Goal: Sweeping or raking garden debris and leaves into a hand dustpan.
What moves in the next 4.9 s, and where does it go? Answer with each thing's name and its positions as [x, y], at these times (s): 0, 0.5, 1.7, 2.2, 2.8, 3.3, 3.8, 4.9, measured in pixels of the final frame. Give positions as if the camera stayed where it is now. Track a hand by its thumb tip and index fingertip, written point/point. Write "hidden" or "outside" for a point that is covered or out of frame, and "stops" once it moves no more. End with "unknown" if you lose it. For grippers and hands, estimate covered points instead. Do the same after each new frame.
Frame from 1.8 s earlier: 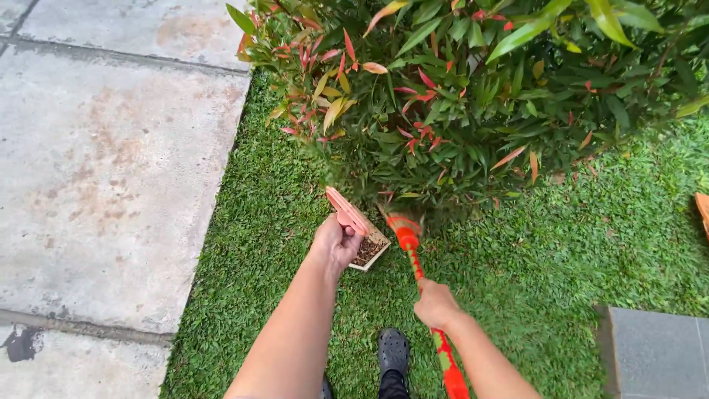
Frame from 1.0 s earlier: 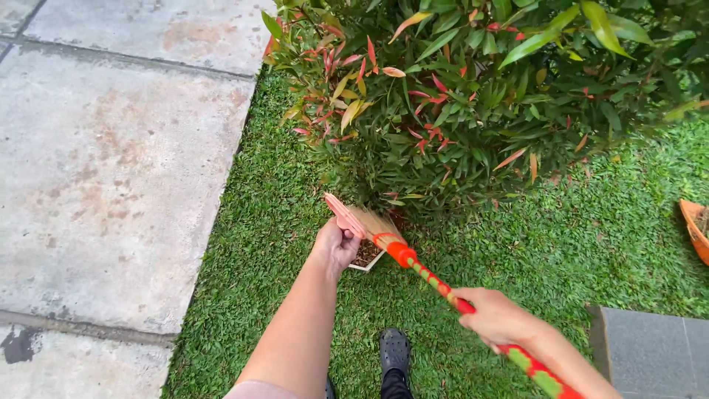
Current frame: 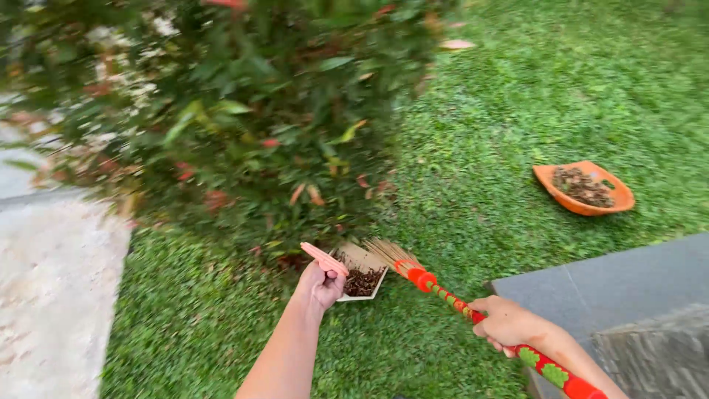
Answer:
beige dustpan with long peach handle: [359, 274] [503, 225] [648, 77] [658, 83] [673, 70] [607, 24] outside outside
stick broom with red and green handle: [434, 288] [574, 221] [707, 77] outside outside outside outside outside
left hand: [328, 258]/[328, 260] [480, 185]/[479, 186] [633, 103]/[629, 109] [625, 128]/[614, 126] [653, 94]/[644, 101] [597, 27]/[598, 32] outside outside
right hand: [479, 331]/[467, 309] [607, 256]/[593, 248] outside/[705, 97] outside outside [662, 7]/[663, 10] outside outside

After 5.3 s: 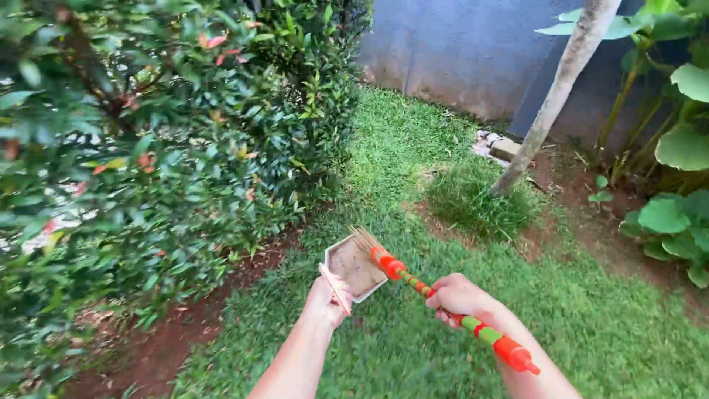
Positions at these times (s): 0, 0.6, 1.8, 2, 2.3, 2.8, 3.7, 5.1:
beige dustpan with long peach handle: [354, 267] [365, 215] [408, 156] [411, 164] [408, 172] [408, 167] [459, 139] [477, 148]
stick broom with red and green handle: [408, 278] [413, 219] [460, 155] [458, 160] [431, 165] [434, 164] [511, 182] [529, 187]
left hand: [337, 267]/[339, 265] [351, 227]/[350, 230] [399, 154]/[398, 150] [401, 153]/[403, 149] [404, 149]/[404, 147] [399, 144]/[401, 143] [455, 130]/[456, 127] [477, 139]/[480, 135]
right hand: [430, 302]/[431, 304] [433, 235]/[433, 237] [467, 169]/[467, 171] [464, 172]/[463, 174] [433, 176]/[433, 179] [436, 173]/[436, 177] [507, 189]/[506, 190] [523, 190]/[523, 189]

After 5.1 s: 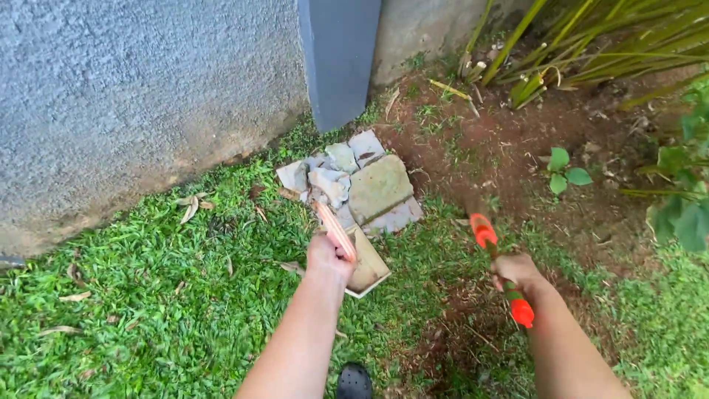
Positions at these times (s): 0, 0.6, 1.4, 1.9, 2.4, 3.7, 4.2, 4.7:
beige dustpan with long peach handle: [362, 264] [367, 265] [356, 264] [369, 259] [374, 260] [363, 270] [343, 275] [346, 280]
stick broom with red and green handle: [493, 253] [466, 266] [478, 279] [450, 216] [475, 239] [428, 303] [411, 321] [406, 311]
left hand: [331, 232]/[333, 227] [334, 235]/[339, 226] [351, 244]/[356, 236] [373, 242]/[367, 236] [367, 238]/[366, 229] [346, 245]/[349, 235] [349, 243]/[356, 239] [335, 234]/[345, 231]
right hand: [492, 265]/[493, 268] [472, 288]/[473, 294] [514, 324]/[497, 309] [456, 234]/[457, 236] [481, 256]/[482, 259] [469, 355]/[462, 338] [428, 363]/[426, 356] [422, 346]/[415, 337]

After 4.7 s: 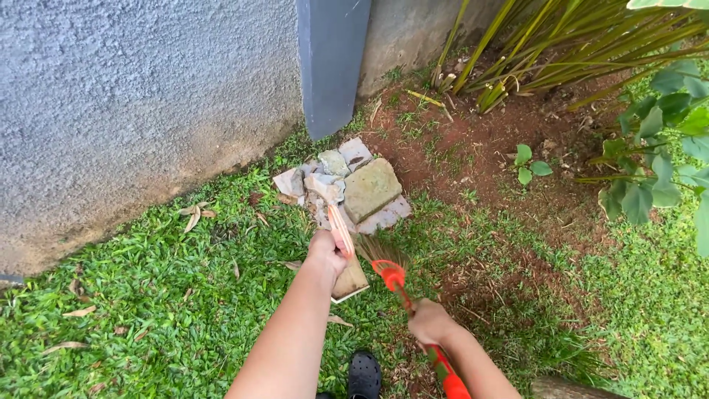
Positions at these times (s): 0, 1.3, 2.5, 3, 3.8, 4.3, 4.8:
beige dustpan with long peach handle: [345, 273] [331, 271] [378, 137] [373, 138] [364, 139] [324, 152] [334, 149]
stick broom with red and green handle: [403, 295] [400, 291] [471, 176] [462, 161] [447, 137] [403, 152] [421, 132]
left hand: [331, 231]/[341, 227] [313, 232]/[315, 223] [367, 102]/[368, 90] [373, 90]/[377, 83] [347, 108]/[346, 100] [314, 118]/[316, 107] [313, 119]/[316, 109]
right hand: [420, 324]/[412, 317] [458, 333]/[446, 319] [449, 147]/[448, 142] [492, 209]/[489, 201] [476, 163]/[472, 156] [436, 165]/[420, 163] [454, 141]/[436, 144]

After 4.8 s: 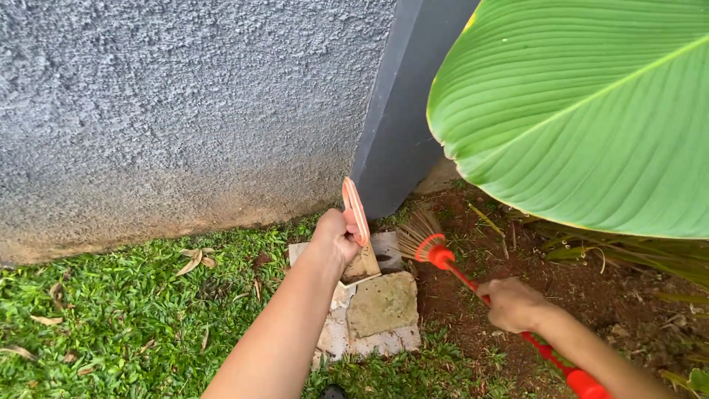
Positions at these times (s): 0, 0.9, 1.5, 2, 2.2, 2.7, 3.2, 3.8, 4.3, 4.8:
beige dustpan with long peach handle: [357, 259] [362, 262] [356, 265] [365, 269] [371, 265] [387, 278] [391, 345] outside [375, 383] [372, 390]
stick broom with red and green handle: [463, 278] [466, 293] [445, 282] [460, 301] [489, 318] [469, 325] [481, 388] outside outside outside
left hand: [348, 216]/[356, 209] [352, 218]/[361, 208] [355, 222]/[364, 217] [359, 225]/[367, 218] [364, 226]/[371, 219] [375, 247]/[384, 241] [376, 315]/[380, 306] [376, 346]/[387, 346] [375, 315]/[384, 310] [375, 324]/[386, 313]
right hand: [498, 314]/[476, 298] [485, 320]/[481, 314] [461, 300]/[457, 295] [474, 325]/[469, 318] [514, 348]/[503, 340] [471, 357]/[470, 351] outside outside outside outside

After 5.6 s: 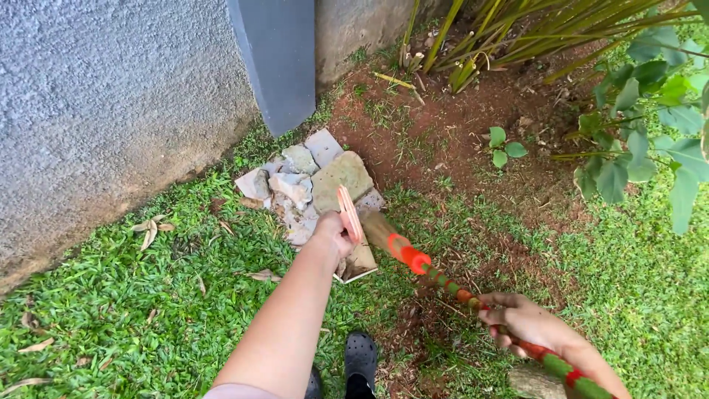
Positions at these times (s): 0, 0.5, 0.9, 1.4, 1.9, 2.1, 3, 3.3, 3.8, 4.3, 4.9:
beige dustpan with long peach handle: [352, 255] [347, 258] [335, 266] [292, 257] [262, 264] [252, 264] [239, 272] [204, 255] stops
stick broom with red and green handle: [439, 277] [410, 272] [388, 290] [344, 247] [329, 260] [333, 239] [303, 268] [285, 242] [277, 225] [275, 222] [267, 214]
left hand: [345, 217]/[350, 212] [322, 218]/[329, 209] [306, 219]/[307, 211] [248, 244]/[243, 241] [219, 231]/[214, 224] [204, 235]/[199, 224] [179, 230]/[174, 222] [152, 239]/[142, 227] [158, 227]/[148, 221] stops
right hand: [477, 316]/[470, 305] [438, 303]/[431, 292] [410, 325]/[407, 320] [383, 279]/[375, 258] [370, 287]/[362, 268] [354, 266]/[351, 256] [350, 304]/[339, 281] [307, 267]/[304, 254] [309, 249]/[303, 233] [312, 241]/[310, 227] [303, 225]/[300, 223]

